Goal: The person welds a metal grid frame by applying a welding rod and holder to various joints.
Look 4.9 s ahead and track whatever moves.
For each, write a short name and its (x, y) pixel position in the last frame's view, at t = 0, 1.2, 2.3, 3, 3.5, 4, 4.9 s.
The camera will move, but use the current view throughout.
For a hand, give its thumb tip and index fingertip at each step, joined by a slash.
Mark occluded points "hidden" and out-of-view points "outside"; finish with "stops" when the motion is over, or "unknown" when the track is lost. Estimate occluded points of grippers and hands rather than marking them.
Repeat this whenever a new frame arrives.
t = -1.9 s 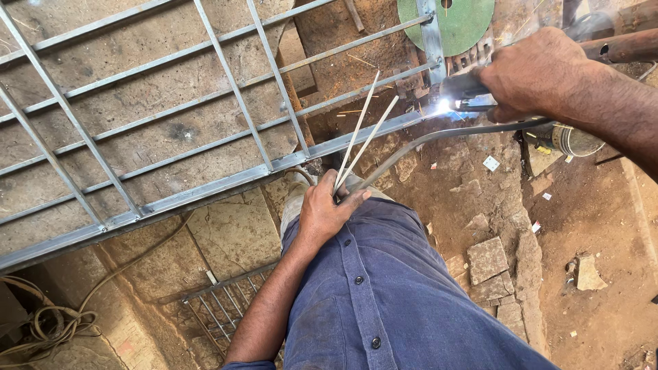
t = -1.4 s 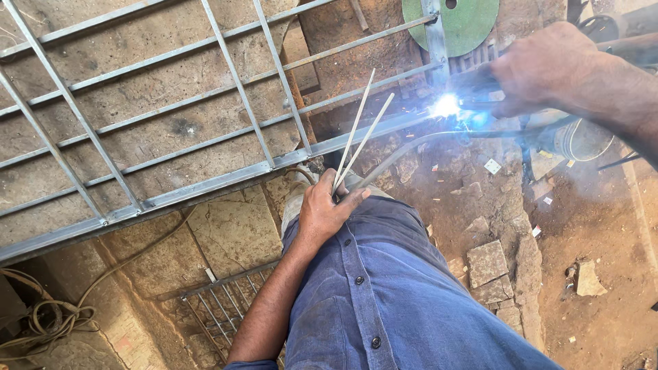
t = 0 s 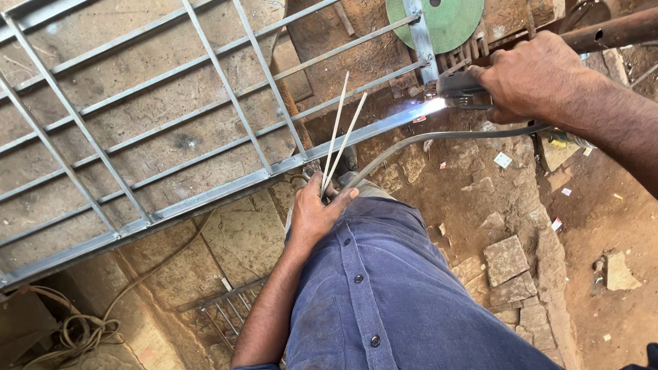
black electrode holder: (473, 88) (511, 202) (383, 216) (284, 261) (209, 318) (195, 303) (117, 328)
welding rod: (344, 142) (336, 146) (200, 240) (185, 329) outside outside outside
welding rod: (335, 132) (311, 131) (245, 174) (235, 238) (229, 275) (231, 284) (95, 236)
grey welding cable: (416, 139) (398, 212) (326, 229) (262, 304) (221, 353) (219, 331) (190, 354)
left hand: (356, 193)/(329, 197) (324, 165)/(319, 154) (239, 230)/(236, 225) (193, 347)/(190, 337) outside outside outside
right hand: (495, 116)/(485, 72) (500, 228)/(483, 198) (402, 221)/(371, 226) (292, 270)/(290, 269) (210, 333)/(225, 316) (197, 322)/(215, 298) (115, 355)/(135, 309)

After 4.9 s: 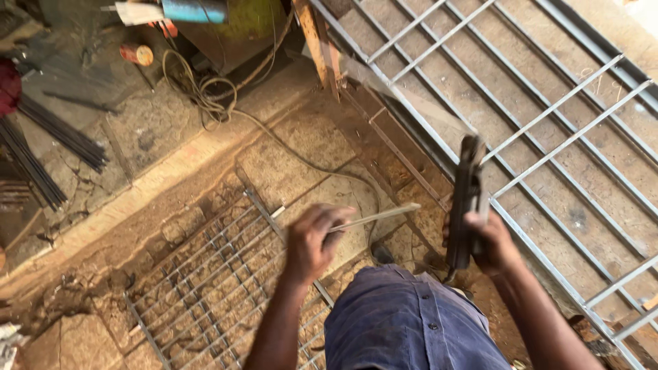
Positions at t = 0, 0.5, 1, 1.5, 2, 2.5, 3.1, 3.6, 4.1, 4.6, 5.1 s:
black electrode holder: (467, 202) (579, 30) (646, 61) outside (643, 100) (612, 111) (533, 90) (481, 50) (475, 19) (467, 27) (473, 31)
welding rod: (355, 222) (390, 172) (392, 125) outside outside outside outside outside outside outside outside
welding rod: (396, 95) outside (534, 6) (569, 34) (597, 56) (597, 56) (597, 56) hidden hidden hidden hidden
grey welding cable: (448, 277) (456, 172) (491, 132) (517, 117) hidden hidden (462, 95) (416, 55) (404, 38) (403, 44) (405, 47)
left hand: (350, 221)/(351, 212) (391, 189)/(409, 194) (392, 134)/(395, 149) outside outside outside outside outside outside outside outside
right hand: (465, 216)/(458, 203) outside/(576, 13) outside outside (652, 121)/(647, 96) (577, 105)/(567, 101) (520, 95)/(517, 93) (493, 44)/(464, 58) (479, 22)/(449, 36) (463, 30)/(444, 41) (460, 36)/(449, 45)

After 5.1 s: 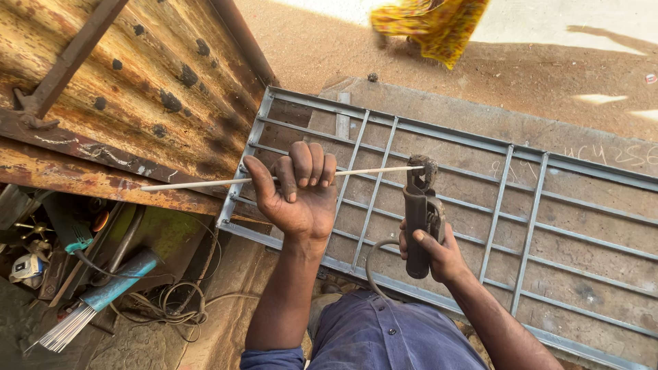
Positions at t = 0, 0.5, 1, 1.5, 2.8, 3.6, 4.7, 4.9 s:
black electrode holder: (421, 216) (419, 218) (416, 217) (437, 204) (468, 100) (406, 109) (474, 129) (460, 133)
welding rod: (283, 178) (279, 179) (282, 181) hidden (340, 72) (332, 98) (376, 112) (357, 137)
grey welding cable: (370, 255) (369, 258) (370, 256) (366, 263) (399, 208) (352, 178) (390, 188) (392, 191)
left hand: (240, 162)/(287, 200) (250, 161)/(293, 200) (255, 164)/(297, 203) (324, 207)/(345, 169) (334, 301)/(334, 297) (308, 231)/(305, 221) (319, 209)/(307, 205) (321, 211)/(306, 207)
right hand: (417, 236)/(404, 226) (408, 234)/(403, 229) (405, 234)/(407, 232) (445, 228)/(424, 203) (460, 128)/(460, 136) (414, 145)/(409, 92) (477, 161)/(478, 127) (474, 156)/(466, 127)

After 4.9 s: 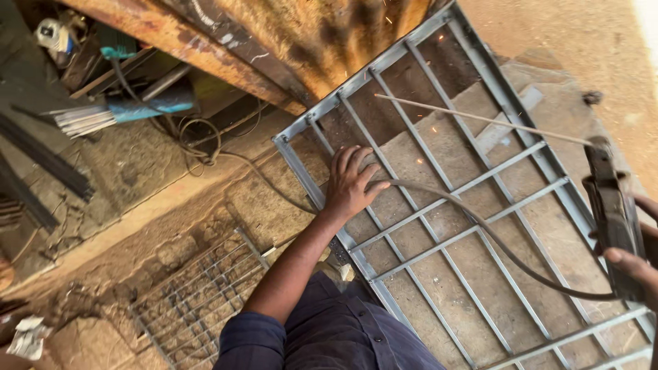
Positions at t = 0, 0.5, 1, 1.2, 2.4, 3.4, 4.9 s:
black electrode holder: (615, 216) (564, 172) (560, 183) (592, 203) (541, 195) (546, 193) (558, 141)
welding rod: (485, 119) (442, 98) (429, 120) (444, 115) (432, 175) (433, 170) (466, 77)
grey welding cable: (478, 220) (480, 219) (478, 216) (486, 226) (478, 219) (476, 218) (464, 219)
left hand: (387, 184)/(374, 166) (389, 187)/(374, 172) (390, 187)/(375, 172) (398, 201)/(389, 170) (467, 179)/(496, 154) (466, 174)/(494, 153) (382, 203)/(366, 195)
right hand: (605, 257)/(626, 213) (558, 209)/(583, 153) (554, 234)/(583, 172) (596, 239)/(591, 187) (515, 228)/(548, 190) (519, 228)/(551, 190) (520, 189)/(581, 135)

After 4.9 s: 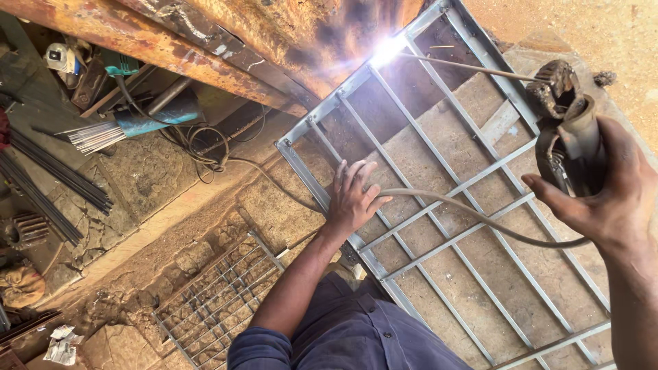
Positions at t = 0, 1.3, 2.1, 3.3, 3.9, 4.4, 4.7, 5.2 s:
black electrode holder: (569, 128) (529, 170) (515, 183) (517, 181) (518, 180) (540, 154) (563, 124) (572, 104)
welding rod: (468, 67) (443, 94) (433, 103) (436, 100) (440, 100) (446, 85) (448, 69) (446, 59)
grey welding cable: (473, 213) (460, 208) (457, 202) (454, 201) (457, 202) (469, 215) (480, 217) (487, 211)
right hand: (530, 180)/(593, 121) (519, 185)/(531, 163) (512, 185)/(509, 176) (512, 185)/(515, 174) (511, 184)/(512, 175) (532, 167)/(541, 147) (550, 141)/(556, 118) (553, 127)/(570, 97)

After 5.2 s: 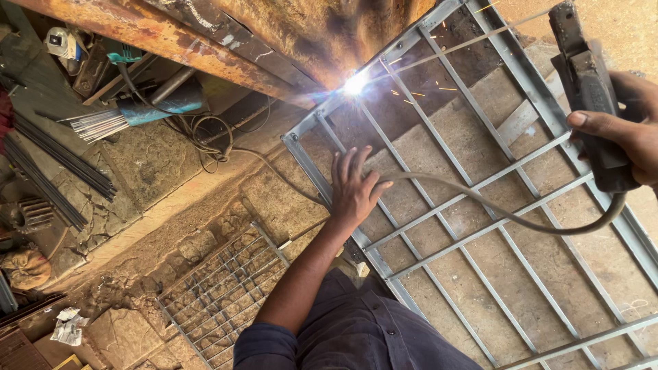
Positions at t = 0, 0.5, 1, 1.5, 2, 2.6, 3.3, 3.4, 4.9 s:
black electrode holder: (590, 98) (590, 82) (601, 78) (593, 84) (591, 84) (586, 88) (618, 86) (617, 83) (595, 103)
welding rod: (458, 47) (452, 43) (450, 36) (455, 39) (456, 40) (455, 39) (494, 23) (495, 22) (491, 33)
grey welding cable: (493, 208) (495, 201) (500, 188) (499, 188) (498, 186) (497, 186) (504, 195) (505, 192) (494, 189)
right hand: (568, 122)/(588, 90) (561, 128)/(593, 68) (573, 102)/(600, 61) (572, 106)/(590, 75) (572, 108)/(588, 70) (574, 109)/(584, 76) (602, 104)/(615, 83) (602, 100)/(613, 78) (581, 118)/(590, 94)

